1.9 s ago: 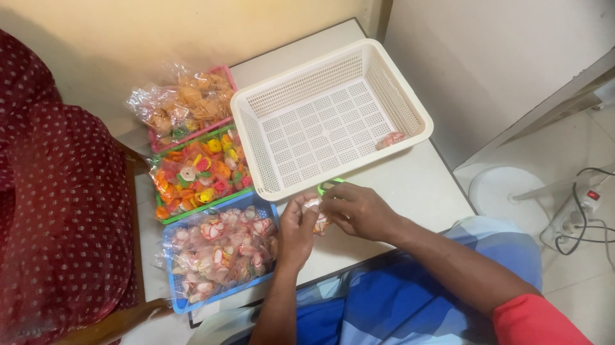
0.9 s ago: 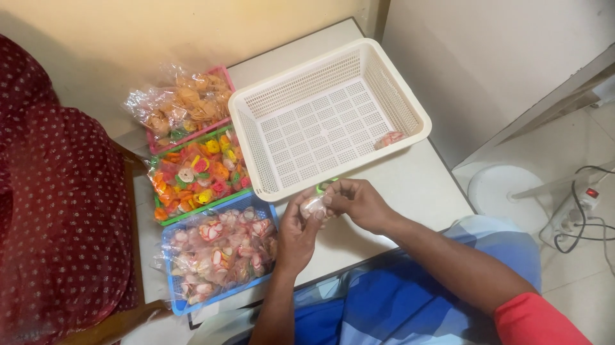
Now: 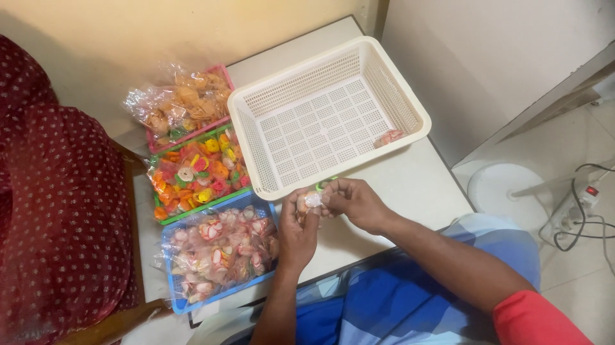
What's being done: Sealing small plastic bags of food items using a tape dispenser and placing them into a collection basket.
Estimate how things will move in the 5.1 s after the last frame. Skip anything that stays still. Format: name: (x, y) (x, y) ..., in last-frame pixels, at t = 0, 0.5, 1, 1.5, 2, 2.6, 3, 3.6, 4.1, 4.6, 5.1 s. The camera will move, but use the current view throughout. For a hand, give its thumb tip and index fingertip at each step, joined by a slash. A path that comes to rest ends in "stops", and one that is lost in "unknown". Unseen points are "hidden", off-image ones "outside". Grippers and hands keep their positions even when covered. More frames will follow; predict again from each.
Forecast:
right hand: (322, 199)/(321, 201) (318, 203)/(320, 203) (321, 198)/(322, 202) (320, 199)/(318, 192) (369, 190)/(362, 185) (362, 197)/(360, 196) (365, 198)/(368, 197) (373, 201)/(374, 202) (373, 202)/(375, 210) (373, 205)/(372, 211) (374, 214)/(378, 219)

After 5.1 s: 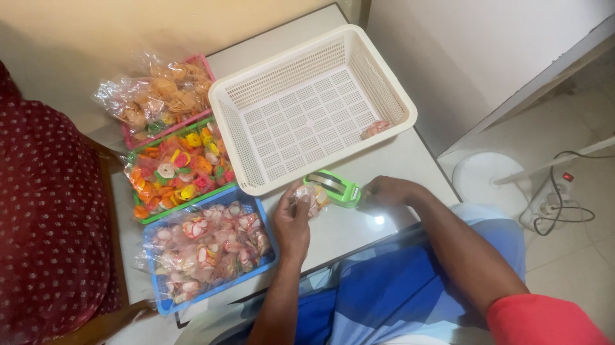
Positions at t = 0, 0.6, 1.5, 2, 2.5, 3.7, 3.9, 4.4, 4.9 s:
small clear bag of snacks: (310, 198) (313, 195) (317, 199) (315, 199) (313, 196) (339, 183) (352, 152) (362, 111) (370, 114)
left hand: (307, 197)/(299, 181) (312, 201)/(303, 186) (317, 204)/(314, 188) (316, 203)/(311, 188) (308, 203)/(300, 186) (336, 189)/(324, 171) (351, 159)/(337, 144) (362, 112)/(354, 105) (384, 126)/(369, 110)
right hand: (362, 206)/(366, 210) (321, 201)/(320, 206) (320, 198)/(324, 203) (320, 200)/(327, 203) (323, 209)/(326, 200) (336, 198)/(325, 175) (353, 164)/(338, 142) (368, 117)/(360, 105) (374, 128)/(367, 116)

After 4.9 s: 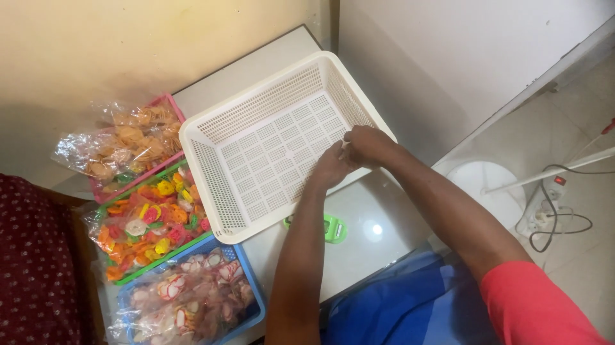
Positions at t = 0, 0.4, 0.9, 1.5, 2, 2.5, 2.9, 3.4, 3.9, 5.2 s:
small clear bag of red-and-white snacks: hidden hidden hidden hidden hidden (219, 320) (219, 320) (224, 315) (238, 297) (274, 284)
left hand: (359, 161)/(344, 141) (349, 160)/(337, 149) (333, 192)/(322, 186) (329, 196)/(318, 183) (280, 264)/(278, 241) (199, 303)/(200, 287) (204, 309)/(215, 293) (208, 309)/(224, 291) (237, 293)/(242, 282) (269, 283)/(275, 281)
right hand: (352, 158)/(343, 145) (353, 150)/(346, 138) (342, 147)/(348, 146) (344, 146)/(349, 145) (309, 192)/(306, 187) (244, 299)/(239, 285) (232, 322)/(227, 312) (241, 305)/(245, 296) (253, 275)/(260, 273) (301, 260)/(302, 264)

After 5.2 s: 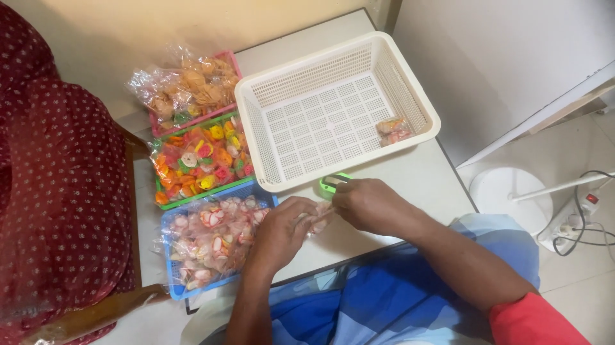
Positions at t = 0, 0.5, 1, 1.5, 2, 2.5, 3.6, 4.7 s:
small clear bag of red-and-white snacks: (318, 219) (324, 215) (331, 223) (320, 221) (321, 214) (327, 221) (320, 226) (325, 223)
left hand: (313, 218)/(318, 218) (329, 232)/(308, 188) (347, 243)/(341, 209) (337, 236)/(331, 211) (337, 224)/(331, 201) (315, 201)/(317, 201) (309, 198)/(311, 197) (319, 201)/(316, 198)
right hand: (341, 208)/(342, 211) (342, 210)/(345, 214) (354, 228)/(340, 215) (343, 202)/(336, 165) (322, 201)/(317, 198) (324, 198)/(322, 199) (318, 206)/(316, 199) (320, 204)/(319, 199)

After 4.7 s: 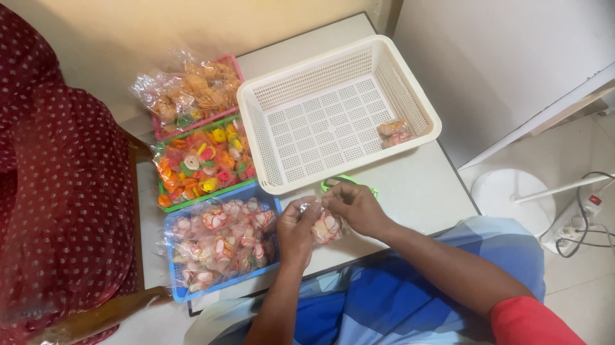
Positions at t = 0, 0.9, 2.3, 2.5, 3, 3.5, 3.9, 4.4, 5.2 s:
left hand: (320, 203)/(317, 200) (319, 207)/(314, 203) (324, 209)/(322, 203) (320, 209)/(320, 204) (319, 211)/(318, 202) (315, 215)/(318, 208) (317, 210)/(308, 204) (319, 207)/(320, 203) (313, 212)/(323, 198)
right hand: (321, 206)/(320, 201) (323, 195)/(329, 196) (321, 200)/(327, 201) (322, 201)/(325, 203) (326, 208)/(322, 203) (324, 208)/(320, 209) (322, 219)/(319, 213) (325, 213)/(323, 207) (331, 218)/(323, 211)

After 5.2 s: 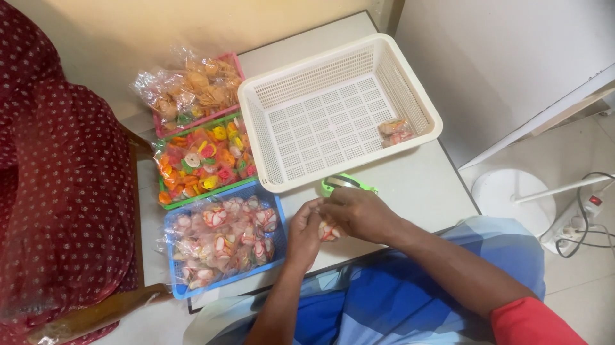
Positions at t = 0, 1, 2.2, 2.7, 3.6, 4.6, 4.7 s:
small clear bag of red-and-white snacks: (328, 229) (317, 205) (320, 203) (324, 194) (333, 200) stops
left hand: (314, 210)/(324, 197) (318, 205)/(310, 189) (315, 205)/(312, 189) (319, 198)/(314, 182) (330, 206)/(326, 190) stops
right hand: (332, 216)/(324, 210) (324, 194)/(323, 200) (323, 196)/(318, 189) (340, 176)/(330, 171) (366, 194)/(364, 191) (381, 192)/(383, 199) (381, 192)/(382, 199)

